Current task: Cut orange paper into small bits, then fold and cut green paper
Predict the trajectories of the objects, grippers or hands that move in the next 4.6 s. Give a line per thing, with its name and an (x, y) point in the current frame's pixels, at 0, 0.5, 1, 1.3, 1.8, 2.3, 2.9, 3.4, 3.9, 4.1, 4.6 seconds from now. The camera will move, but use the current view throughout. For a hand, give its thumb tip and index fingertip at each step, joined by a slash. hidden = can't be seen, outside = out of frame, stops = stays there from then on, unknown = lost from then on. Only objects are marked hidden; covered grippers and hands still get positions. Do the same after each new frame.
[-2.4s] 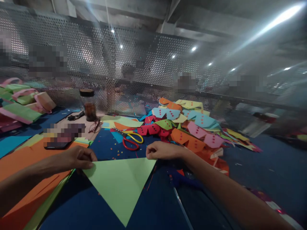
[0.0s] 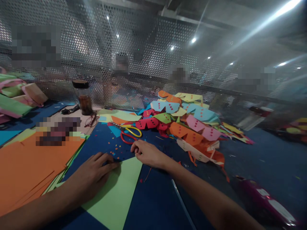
left hand: (108, 169)/(120, 167) (108, 169)/(120, 167) (107, 169)/(120, 167) (107, 169)/(120, 167) (111, 166)/(121, 166) (117, 160)/(126, 162) (110, 162)/(124, 164) (107, 163)/(121, 166) (104, 163)/(118, 167) (103, 164)/(117, 167) (99, 166)/(112, 168)
right hand: (139, 153)/(132, 152) (142, 153)/(134, 152) (146, 152)/(135, 153) (148, 152)/(135, 153) (136, 156)/(134, 151) stops

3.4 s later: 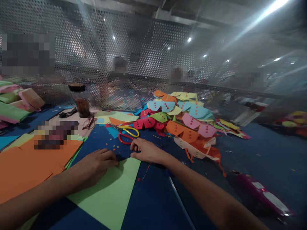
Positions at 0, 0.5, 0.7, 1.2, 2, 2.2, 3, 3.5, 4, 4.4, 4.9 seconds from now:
left hand: (104, 164)/(119, 166) (102, 164)/(116, 167) (101, 165)/(115, 167) (97, 167)/(109, 168) (89, 170)/(101, 171) (87, 171)/(100, 171) (78, 175)/(91, 174) (72, 181)/(85, 177) (68, 180)/(82, 177) (63, 183)/(78, 178) (53, 185)/(71, 183)

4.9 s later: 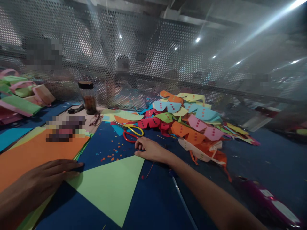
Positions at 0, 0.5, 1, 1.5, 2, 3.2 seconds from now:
right hand: (137, 154)/(136, 149) (137, 154)/(136, 149) (138, 150)/(137, 151) (138, 160)/(140, 155) (141, 154)/(139, 153) (142, 153)/(139, 153)

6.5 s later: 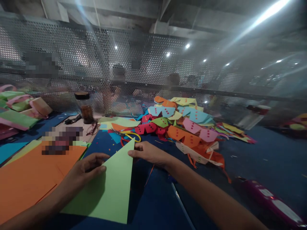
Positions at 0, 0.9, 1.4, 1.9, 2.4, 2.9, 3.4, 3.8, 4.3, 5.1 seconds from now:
light green paper sheet: (109, 190) (120, 184) (119, 184) (112, 179) (109, 179) (108, 180) (101, 176) (107, 172) (113, 172) (113, 179)
left hand: (106, 164)/(108, 159) (106, 225)/(114, 158) (95, 187)/(107, 159) (92, 161)/(101, 161) (94, 153)/(85, 139) (94, 156)/(93, 143) (92, 153)/(91, 144) (91, 154)/(92, 152) (93, 156)/(95, 158) (97, 165)/(103, 156)
right hand: (127, 153)/(127, 156) (128, 142)/(130, 147) (131, 139)/(133, 147) (133, 138)/(135, 148) (129, 146)/(128, 152) (127, 152)/(128, 156) (126, 157)/(131, 159) (130, 152)/(133, 154) (131, 148)/(134, 151) (130, 151)/(133, 153)

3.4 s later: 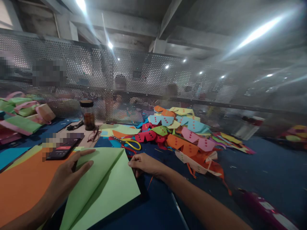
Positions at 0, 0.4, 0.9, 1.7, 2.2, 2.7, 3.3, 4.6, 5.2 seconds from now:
light green paper sheet: (101, 184) (107, 180) (113, 179) (112, 187) (110, 191) (110, 191) (110, 192) (110, 194) (109, 197)
left hand: (93, 159)/(92, 151) (93, 160)/(93, 158) (95, 162)/(96, 165) (97, 172)/(103, 163) (107, 196)/(118, 177) (108, 197)/(118, 177) (108, 199)/(117, 176) (115, 181)/(116, 169) (112, 177)/(114, 165)
right hand: (126, 164)/(131, 167) (130, 159)/(133, 162) (131, 155)/(134, 158) (130, 158)/(133, 161) (129, 161)/(132, 164) (129, 159)/(132, 164) (128, 164)/(130, 164) (129, 160)/(132, 165) (125, 162)/(130, 168)

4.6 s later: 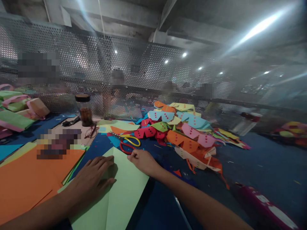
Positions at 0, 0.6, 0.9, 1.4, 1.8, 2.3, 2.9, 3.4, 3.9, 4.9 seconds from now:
light green paper sheet: (109, 191) (108, 194) (107, 194) (108, 194) (107, 195) (107, 197) stops
left hand: (114, 178)/(115, 166) (111, 175)/(113, 162) (110, 176)/(112, 164) (110, 175)/(111, 163) stops
right hand: (128, 156)/(132, 162) (124, 159)/(129, 164) (120, 157)/(125, 162) (119, 154)/(123, 160) (118, 154)/(122, 160) (118, 153)/(121, 159) (115, 152)/(117, 157) (113, 151)/(116, 155) (114, 151)/(116, 154) (112, 151)/(114, 153)

